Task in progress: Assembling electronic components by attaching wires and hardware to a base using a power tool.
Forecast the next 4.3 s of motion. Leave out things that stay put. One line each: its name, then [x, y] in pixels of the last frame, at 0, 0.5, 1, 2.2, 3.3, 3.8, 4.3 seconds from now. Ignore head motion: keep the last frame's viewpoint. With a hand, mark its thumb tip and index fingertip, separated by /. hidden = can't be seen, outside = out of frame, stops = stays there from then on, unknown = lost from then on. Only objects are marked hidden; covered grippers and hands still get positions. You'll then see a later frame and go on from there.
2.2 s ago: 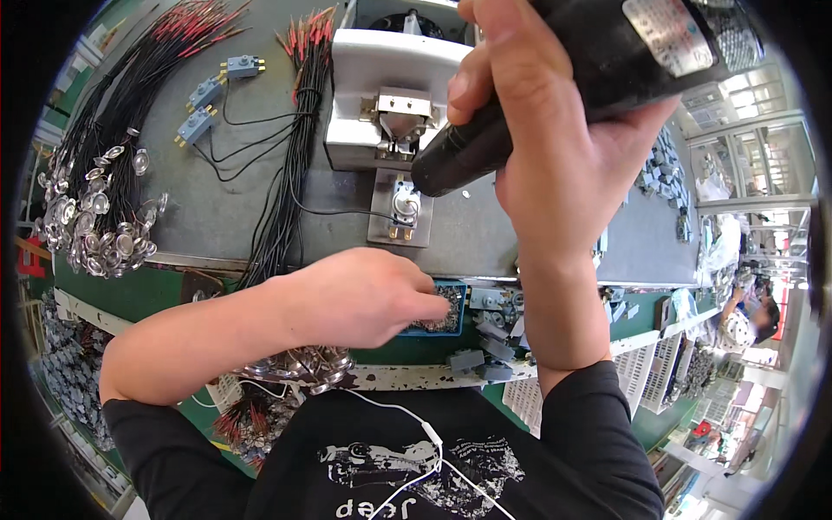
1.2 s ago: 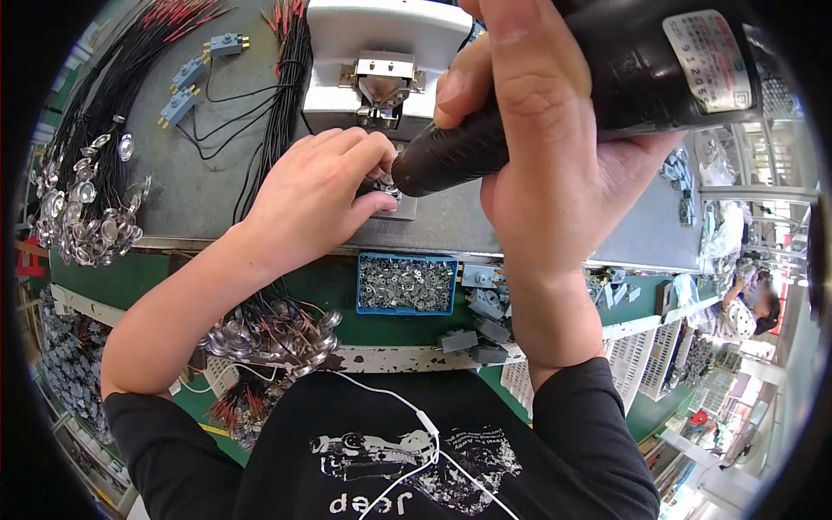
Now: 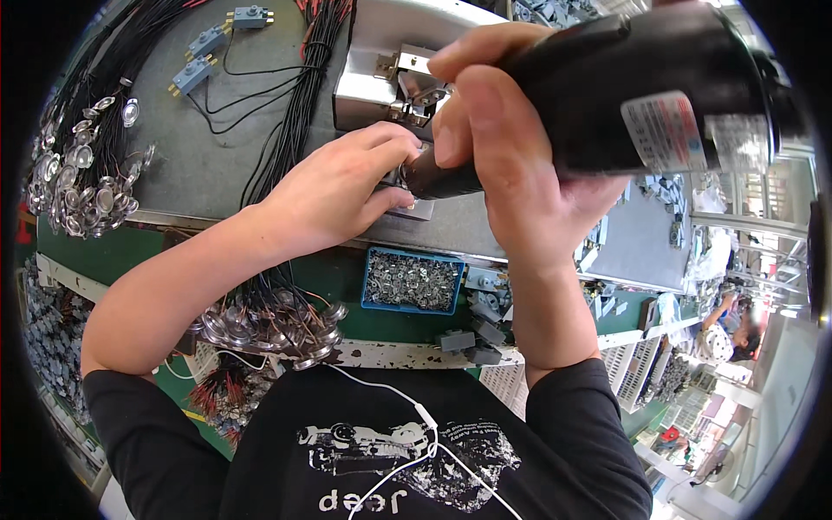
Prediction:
black electric screwdriver: [605, 104] [622, 145] [620, 83] stops
blue-grey thermostat base: [403, 179] [401, 197] [382, 197] [217, 21] stops
black wire with metal disc: [402, 177] [430, 205] [440, 205] hidden hidden hidden hidden
black wire with metal disc: hidden hidden hidden [327, 264] [375, 217] [461, 183] [437, 235]
left hand: [405, 197]/[410, 157] [389, 217]/[410, 179] [359, 208]/[396, 167] [307, 230]/[302, 216] [307, 211]/[322, 195] [364, 207]/[378, 192] [363, 220]/[389, 219]
right hand: [465, 90]/[474, 59] [529, 81]/[598, 23] [597, 208]/[584, 177] [415, 209]/[414, 162] [421, 256]/[404, 234] [458, 193]/[443, 170] [435, 255]/[418, 210]

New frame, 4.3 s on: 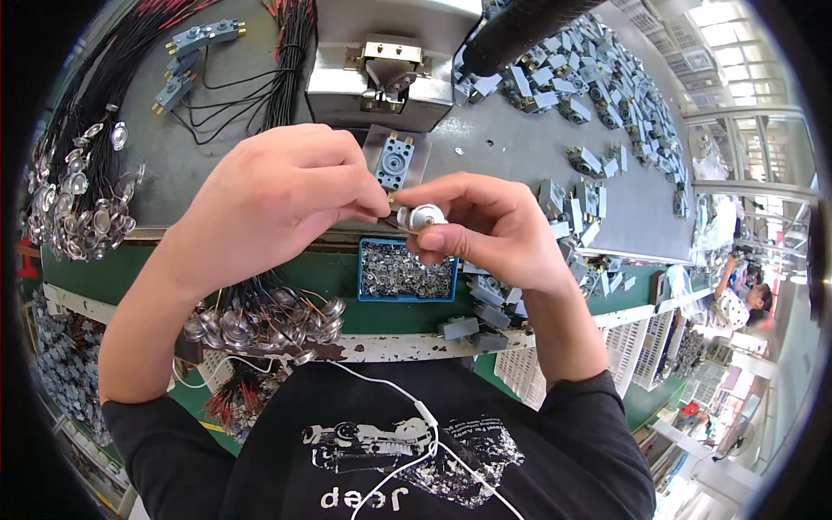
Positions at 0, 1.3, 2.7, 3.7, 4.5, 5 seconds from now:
black electric screwdriver: [526, 26] [526, 26] [545, 9] [545, 20] [450, 39] outside
black wire with metal disc: [424, 218] [408, 151] [391, 142] [402, 148] [397, 151] [401, 140]
left hand: [348, 210]/[372, 206] [382, 176]/[382, 157] [387, 183]/[381, 163] [387, 182]/[377, 165] [380, 182]/[377, 156] [385, 288]/[382, 284]
right hand: [423, 238]/[403, 196] [648, 39]/[723, 35] outside outside outside unknown

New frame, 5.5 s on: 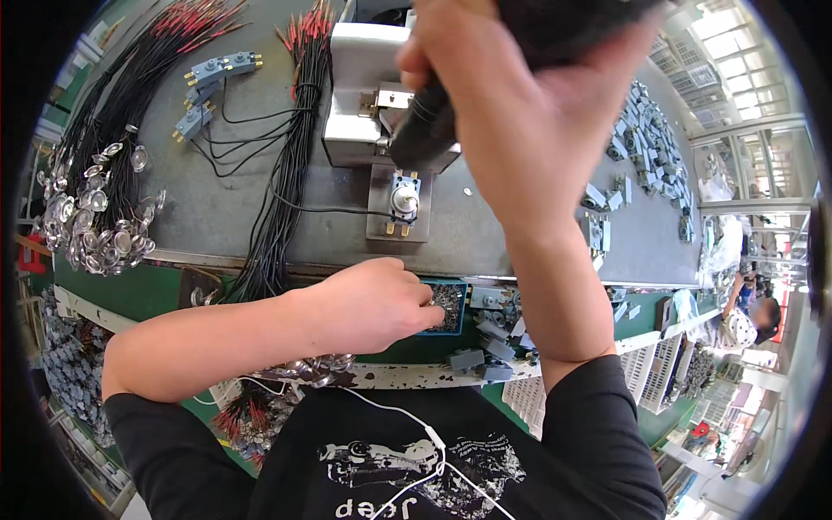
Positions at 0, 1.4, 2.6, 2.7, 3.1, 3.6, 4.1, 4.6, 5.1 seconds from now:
black electric screwdriver: [507, 45] [594, 134] [595, 132] [624, 128] [588, 65] stops
blue-grey thermostat base: [404, 203] [399, 207] [409, 212] [400, 221] [185, 24] [186, 76] stops
blue-grey thermostat base: hidden hidden hidden hidden [557, 129] [445, 177] [399, 199] stops
black wire with metal disc: [404, 199] [398, 212] [409, 223] [408, 231] hidden hidden hidden hidden hidden
black wire with metal disc: hidden hidden hidden hidden hidden hidden [308, 299] [318, 318] [302, 332]
left hand: [404, 324]/[409, 319] [398, 218]/[400, 179] [391, 238]/[410, 201] [381, 247]/[406, 214] [155, 41]/[153, 17] [276, 276]/[270, 267] [288, 253]/[298, 240] [288, 290]/[302, 259] [217, 275]/[214, 250]
right hand: outside [405, 131]/[456, 61] [519, 92]/[524, 101] [619, 36]/[610, 36] [561, 152]/[549, 124] [455, 182]/[454, 116] [396, 236]/[386, 169] [379, 293]/[376, 249] [368, 356]/[358, 322]

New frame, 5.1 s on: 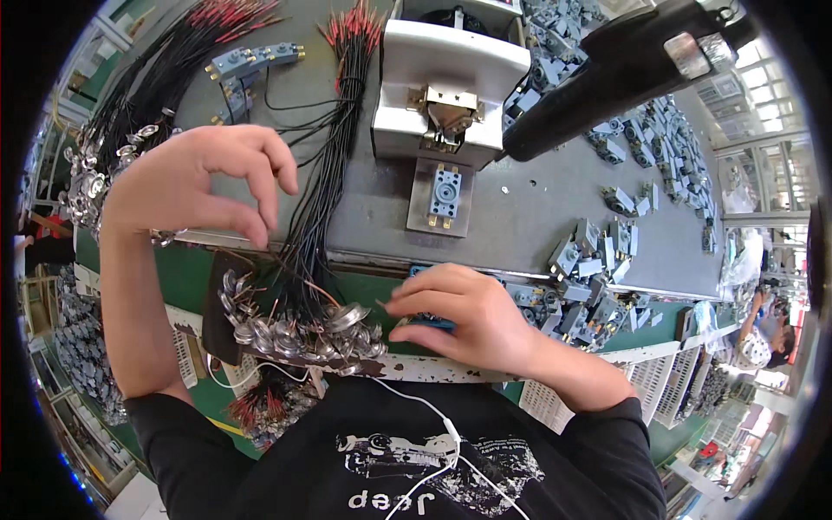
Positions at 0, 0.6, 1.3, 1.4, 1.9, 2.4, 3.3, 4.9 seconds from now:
black electric screwdriver: [624, 75] [624, 75] [624, 75] [624, 75] [624, 75] [624, 75] [649, 100] [564, 61]
black wire with metal disc: [341, 312] [492, 225] [475, 223] [490, 233] [475, 240] [430, 244] [459, 192] [450, 190]
left hand: [258, 251]/[259, 226] [387, 207]/[395, 199] [392, 228]/[410, 224] [406, 233]/[426, 225] [401, 233]/[426, 234] [401, 272]/[414, 255] [425, 211]/[432, 191] [437, 214]/[425, 195]
right hand: [401, 342]/[394, 308] [474, 247]/[466, 203] [462, 245]/[444, 222] [472, 255]/[470, 205] [469, 259]/[450, 225] [454, 256]/[446, 227] outside [464, 41]/outside

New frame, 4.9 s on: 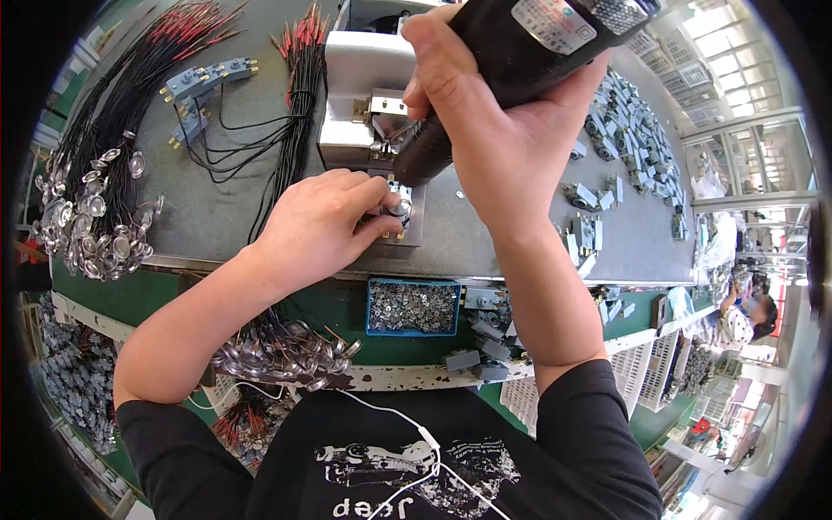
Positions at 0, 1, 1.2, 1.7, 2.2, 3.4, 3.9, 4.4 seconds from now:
black electric screwdriver: [514, 62] [493, 60] [486, 67] [520, 105] [467, 27] [620, 113] [588, 112] [535, 90]
left hand: [394, 226]/[380, 207] [392, 226]/[388, 198] [391, 228]/[386, 203] [384, 312]/[392, 307] [406, 321]/[413, 316] [385, 228]/[383, 218] [394, 226]/[389, 202] [390, 226]/[389, 186]
right hand: [404, 50]/outside [376, 70]/[458, 25] [366, 74]/[437, 13] [427, 54]/[515, 0] outside [497, 67]/[627, 28] [430, 118]/[567, 58] [411, 79]/[439, 56]

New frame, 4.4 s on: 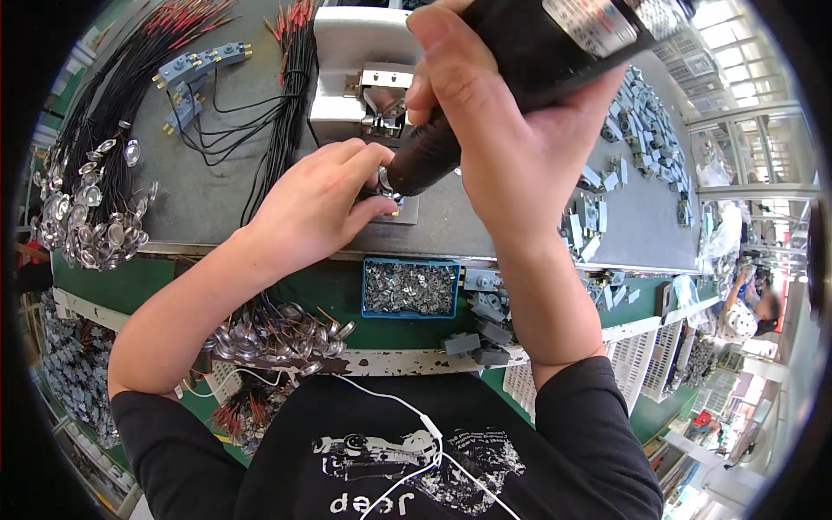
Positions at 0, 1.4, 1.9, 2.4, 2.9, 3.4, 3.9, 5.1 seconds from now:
black electric screwdriver: [533, 58] [624, 91] [555, 48] stops
blue-grey thermostat base: [389, 188] [401, 207] [190, 73] [161, 93] stops
black wire with metal disc: [386, 183] [387, 206] hidden hidden hidden hidden hidden hidden
black wire with metal disc: hidden hidden hidden [297, 278] [306, 247] [314, 294] [338, 298] [395, 246]
bundle of black wires with metal discs: [273, 175] [273, 175] [273, 175] [264, 212] [265, 239] [268, 239] [267, 236] [254, 237]
left hand: [386, 205]/[385, 164] [381, 234]/[399, 196] [163, 76]/[158, 50] [254, 271]/[257, 235] [240, 270]/[260, 268] [252, 277]/[255, 277] [244, 298]/[258, 296] [329, 254]/[357, 222]
right hand: [398, 45]/[428, 22] [595, 42]/[602, 3] [482, 125]/[668, 33] [279, 256]/[304, 255] [300, 253]/[311, 235] [313, 252]/[315, 242] [338, 225]/[329, 216] [414, 261]/[387, 223]

